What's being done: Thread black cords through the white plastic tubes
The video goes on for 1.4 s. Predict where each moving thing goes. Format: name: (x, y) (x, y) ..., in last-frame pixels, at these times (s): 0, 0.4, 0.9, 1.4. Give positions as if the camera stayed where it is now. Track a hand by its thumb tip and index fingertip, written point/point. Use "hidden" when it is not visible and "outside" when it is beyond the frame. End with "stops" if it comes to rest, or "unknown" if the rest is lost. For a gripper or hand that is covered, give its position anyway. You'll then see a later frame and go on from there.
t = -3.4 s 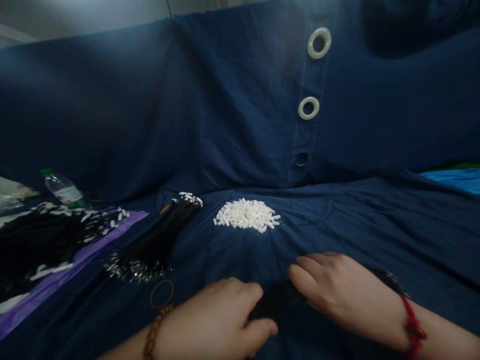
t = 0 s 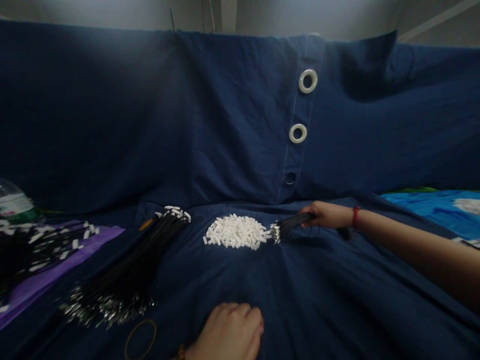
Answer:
black cord bundle with metal tips: (311, 217) (317, 206) (315, 230) (310, 235)
right hand: (299, 227)/(301, 226) (304, 214)/(306, 214) (304, 238)/(304, 235) (303, 241)/(306, 238)

